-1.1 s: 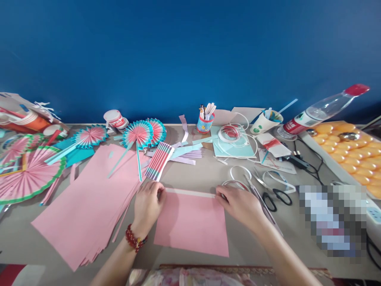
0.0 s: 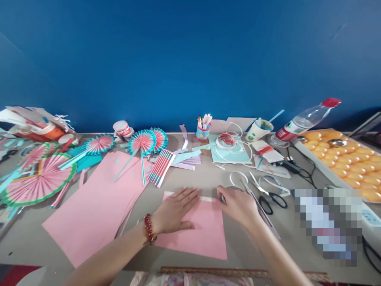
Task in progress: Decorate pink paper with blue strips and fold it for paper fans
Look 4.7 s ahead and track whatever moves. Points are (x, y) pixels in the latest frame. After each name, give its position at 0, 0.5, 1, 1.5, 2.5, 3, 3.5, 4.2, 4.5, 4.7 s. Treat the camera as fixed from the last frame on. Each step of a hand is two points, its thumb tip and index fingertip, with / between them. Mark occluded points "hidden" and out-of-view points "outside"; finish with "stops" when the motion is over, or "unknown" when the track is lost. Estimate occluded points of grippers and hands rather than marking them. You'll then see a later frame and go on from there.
roll of double-sided tape: (233, 194) (233, 194) (233, 195) (235, 195) (237, 198) (240, 205) (249, 208) hidden hidden hidden
left hand: (198, 229)/(203, 198) (176, 224)/(176, 193) (206, 227)/(215, 205) (205, 225)/(215, 208) (212, 234)/(217, 211) (216, 245)/(218, 211) (215, 243)/(217, 211) (215, 211)/(214, 209) (210, 214)/(208, 218) (200, 216)/(199, 220)
right hand: (218, 197)/(221, 198) (216, 198)/(221, 198) (220, 199)/(221, 198) (229, 202)/(221, 198) (225, 202)/(224, 204) (226, 208)/(223, 210) (238, 210)/(235, 210) (230, 217)/(221, 215) (223, 220)/(214, 218) (213, 221)/(209, 210)

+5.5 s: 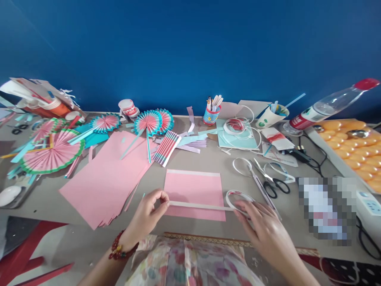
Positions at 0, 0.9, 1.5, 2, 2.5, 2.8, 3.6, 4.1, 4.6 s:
roll of double-sided tape: (239, 202) (242, 212) (242, 213) (241, 211) (241, 211) (241, 211) (242, 211) (240, 209) (240, 207)
left hand: (169, 201)/(166, 207) (160, 206)/(161, 211) stops
right hand: (239, 213)/(236, 208) (228, 215)/(225, 217) (226, 215)/(225, 219) (226, 215)/(224, 219) (226, 215)/(224, 218) (226, 215)/(224, 218) (226, 214)/(225, 220) stops

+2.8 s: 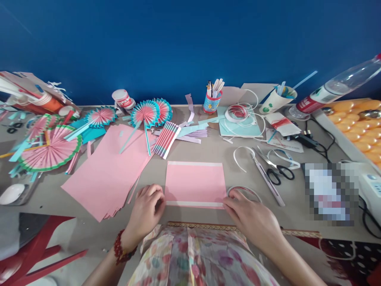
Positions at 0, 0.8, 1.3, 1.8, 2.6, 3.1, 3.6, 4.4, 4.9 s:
roll of double-sided tape: (244, 199) (244, 199) (243, 197) (242, 195) (242, 195) (242, 195) (241, 195) (241, 196) (251, 202)
left hand: (162, 200)/(162, 204) (161, 201)/(163, 204) (161, 200)/(163, 203) (161, 200)/(162, 203) (161, 200)/(162, 203) (161, 200)/(162, 203) (159, 199)/(159, 199) (211, 236)/(222, 215) (211, 235)/(223, 219)
right hand: (229, 204)/(226, 206) (228, 203)/(228, 208) (227, 204)/(227, 209) (227, 204)/(227, 210) (227, 204)/(226, 210) (226, 204)/(226, 209) (225, 203)/(226, 208) (234, 209)/(226, 206) (244, 215)/(226, 204)

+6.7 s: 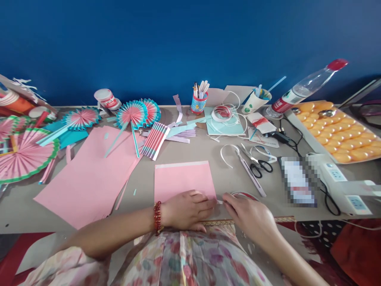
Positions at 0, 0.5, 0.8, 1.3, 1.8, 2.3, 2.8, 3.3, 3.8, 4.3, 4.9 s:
roll of double-sided tape: (245, 203) (244, 205) (244, 207) (258, 205) (231, 155) (219, 143) stops
left hand: (208, 234)/(213, 211) (209, 235)/(215, 211) (207, 234)/(215, 210) (208, 233)/(217, 211) (205, 223)/(213, 214) (164, 180)/(172, 171) (163, 181)/(173, 173) (164, 179)/(173, 173) (158, 179)/(169, 172) (149, 169)/(155, 169) (153, 170)/(156, 171)
right hand: (228, 202)/(227, 204) (229, 208)/(227, 209) (229, 213)/(225, 212) (257, 209)/(253, 201) (232, 153)/(227, 146) (217, 150)/(207, 145) (216, 146)/(211, 143) (216, 146)/(212, 140) (200, 173)/(199, 157) (202, 169)/(201, 157) unknown

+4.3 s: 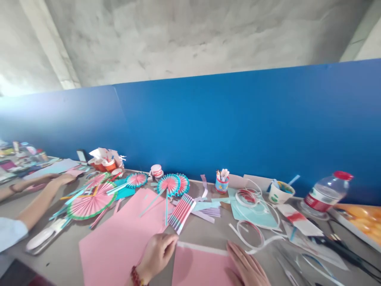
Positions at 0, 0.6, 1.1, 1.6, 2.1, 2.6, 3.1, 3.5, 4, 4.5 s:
lavender paper strip: hidden hidden hidden hidden (204, 192) (209, 201) (207, 220) (206, 226) (217, 228) (226, 234)
left hand: (174, 241)/(178, 244) (176, 245)/(178, 249) (175, 245)/(179, 249) (190, 204)/(193, 205) (205, 185)/(203, 187) (212, 198)/(213, 200) (215, 208)/(219, 209) (212, 223)/(222, 206) (215, 226)/(222, 206) (216, 241)/(216, 226)

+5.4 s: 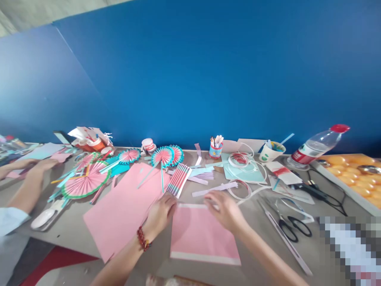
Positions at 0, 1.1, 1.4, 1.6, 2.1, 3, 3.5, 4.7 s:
pink paper sheet: (202, 234) (217, 241) (215, 239) (214, 241) (215, 245) (216, 248) (215, 248) (213, 233)
left hand: (174, 204)/(178, 205) (189, 206)/(188, 211) (189, 207)/(187, 211) (189, 209)/(190, 211) (188, 210)/(190, 214) (188, 209)/(189, 214) (188, 210)/(190, 213) (185, 204)/(186, 209)
right hand: (209, 202)/(204, 200) (203, 206)/(201, 210) (198, 206)/(194, 204) (193, 208)/(192, 210) (192, 209)/(192, 211) stops

